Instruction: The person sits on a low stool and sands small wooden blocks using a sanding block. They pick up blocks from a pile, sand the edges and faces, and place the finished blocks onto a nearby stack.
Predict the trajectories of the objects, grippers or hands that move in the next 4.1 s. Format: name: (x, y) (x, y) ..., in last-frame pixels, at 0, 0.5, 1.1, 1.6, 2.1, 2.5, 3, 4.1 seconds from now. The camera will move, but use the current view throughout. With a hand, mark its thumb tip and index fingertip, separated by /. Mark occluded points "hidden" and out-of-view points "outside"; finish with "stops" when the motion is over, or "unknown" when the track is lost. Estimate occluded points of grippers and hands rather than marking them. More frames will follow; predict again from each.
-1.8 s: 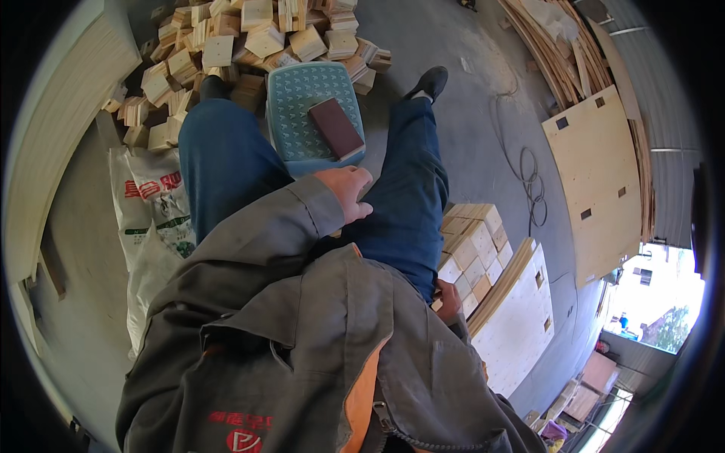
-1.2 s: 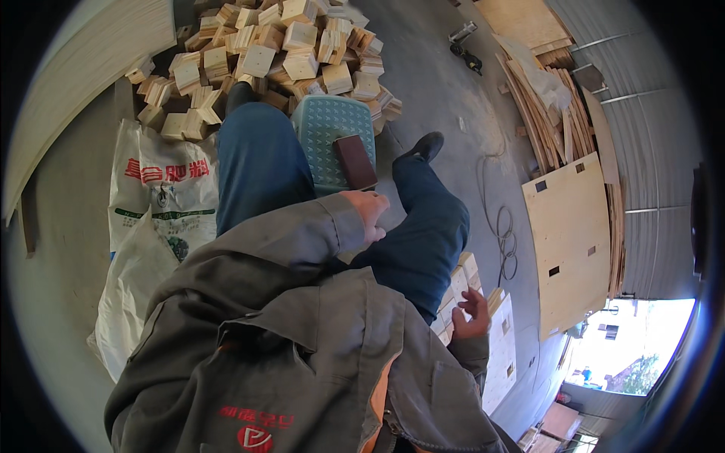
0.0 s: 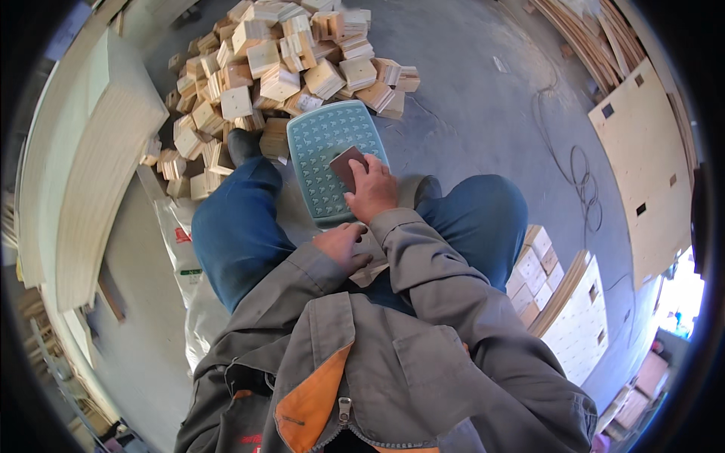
dark red sanding block: (349, 168) (340, 161) (352, 173) (354, 175) (357, 177) (365, 176) (368, 176) (360, 182)
left hand: (368, 259)/(363, 232) (355, 249)/(349, 220) (366, 241)/(364, 217) (225, 190)/(210, 163) (208, 219)/(199, 217) (240, 278)/(228, 279) (228, 259)/(215, 257) (225, 177)/(207, 177)
right hand: (349, 194)/(353, 161) (345, 187)/(347, 154) (351, 197)/(357, 164) (353, 195)/(359, 162) (353, 196)/(359, 163) (361, 194)/(365, 160) (367, 195)/(369, 161) (359, 202)/(361, 167)

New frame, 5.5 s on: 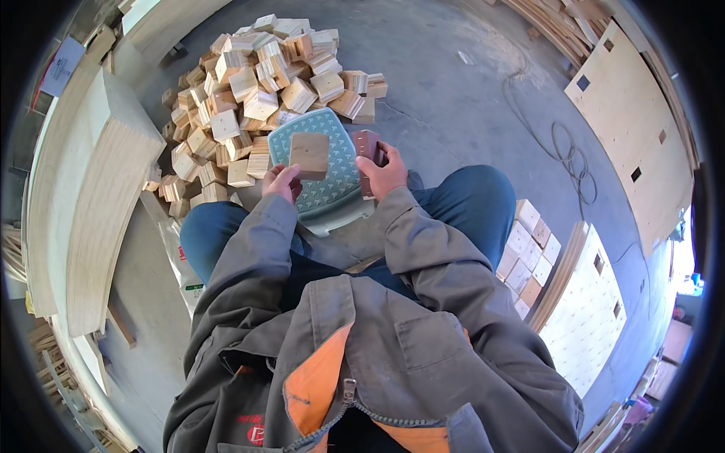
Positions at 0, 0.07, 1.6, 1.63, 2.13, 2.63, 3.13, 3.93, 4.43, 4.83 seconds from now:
dark red sanding block: (367, 156) (363, 157) (377, 164) (377, 165) (351, 170) (358, 168) (358, 172) (355, 161) (359, 163) (349, 139)
layered plywood block: (309, 155) (305, 156) (324, 165) (325, 166) (321, 167) (327, 166) (330, 168) stops
left hand: (293, 166)/(282, 162) (296, 167)/(279, 160) (339, 192)/(303, 151) (339, 193)/(303, 151) (339, 188)/(301, 154) (346, 189)/(306, 151) (346, 190)/(313, 154) (341, 192)/(314, 155) stops
right hand: (356, 159)/(375, 143) (355, 160)/(375, 143) (373, 159)/(384, 149) (373, 159)/(383, 149) (347, 187)/(354, 156) (353, 190)/(367, 156) (355, 192)/(367, 155) (350, 169)/(355, 145) (354, 175)/(362, 147) (344, 150)/(352, 125)

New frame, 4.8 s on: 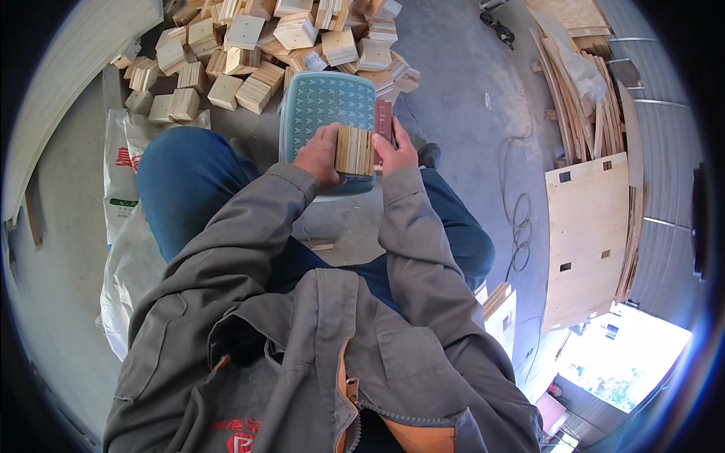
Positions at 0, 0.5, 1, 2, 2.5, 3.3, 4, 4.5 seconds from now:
dark red sanding block: (383, 128) (379, 178) (387, 135) (386, 150) (388, 147) (387, 173) (376, 184) (381, 116)
right hand: (374, 137)/(391, 116) (367, 195)/(393, 164) (374, 151)/(397, 127) (373, 168)/(400, 140) (375, 165)/(400, 136) (372, 195)/(394, 164) (365, 208)/(377, 174) (372, 137)/(385, 107)

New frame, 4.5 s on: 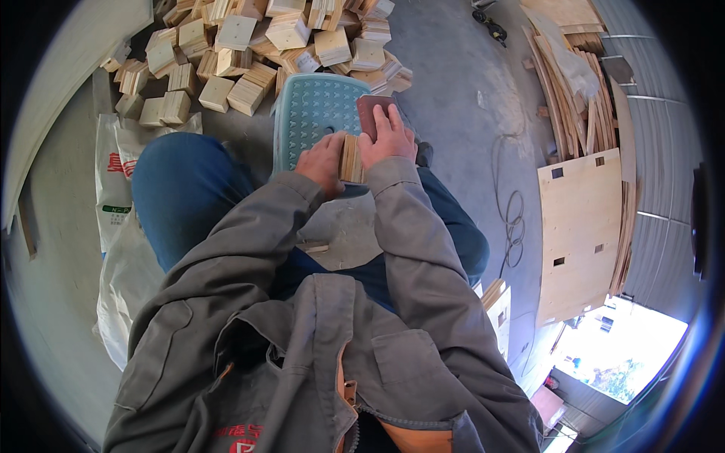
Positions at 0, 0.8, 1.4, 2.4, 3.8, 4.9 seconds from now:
dark red sanding block: (373, 117) (361, 128) (366, 197) (367, 199) (382, 124) (403, 131)
right hand: (364, 138)/(377, 108) (353, 153)/(363, 121) (356, 222)/(364, 188) (358, 225)/(367, 192) (374, 144)/(386, 114) (392, 145)/(414, 121)

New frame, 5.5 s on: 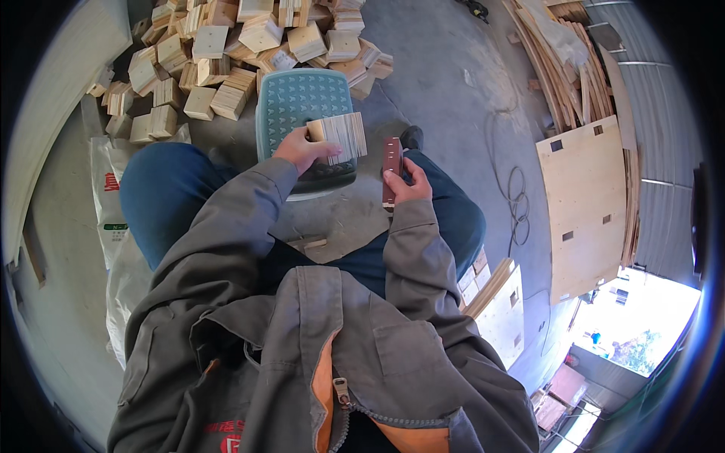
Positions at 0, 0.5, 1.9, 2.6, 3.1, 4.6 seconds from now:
dark red sanding block: (392, 170) (384, 168) (356, 144) (350, 101) (339, 161) (347, 130)
left hand: (337, 148)/(332, 134) (332, 149)/(306, 115) (336, 163)/(321, 120) (335, 164)/(323, 121) (334, 156)/(322, 121) (337, 162)/(323, 121)
right hand: (386, 172)/(403, 157) (379, 171)/(395, 156) (346, 175)/(355, 138) (341, 125)/(353, 95) (336, 191)/(338, 156) (339, 159)/(346, 124)

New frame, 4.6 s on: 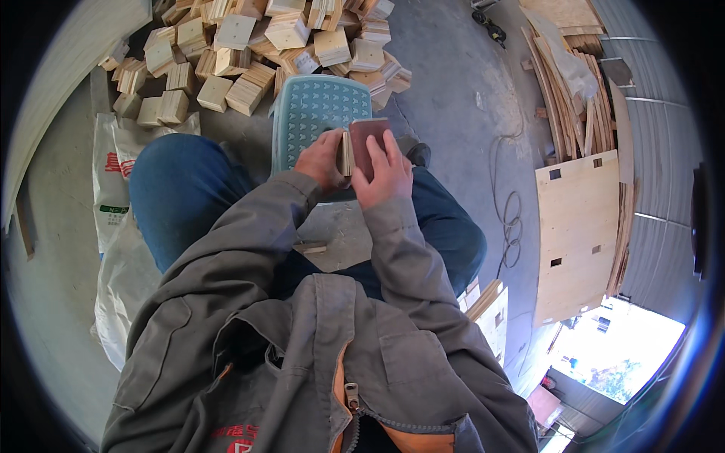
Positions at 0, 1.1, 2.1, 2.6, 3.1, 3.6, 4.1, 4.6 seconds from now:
dark red sanding block: (369, 145) (394, 187) (385, 185) (390, 121) (386, 190) (389, 128) (387, 218) (388, 202)
layered plywood block: (346, 154) (363, 155) stops
right hand: (357, 172)/(369, 139) (379, 207)/(395, 177) (372, 208)/(388, 176) (380, 142)/(394, 115) (375, 213)/(389, 183) (381, 144)/(398, 119) (384, 222)/(396, 201) (386, 209)/(399, 190)

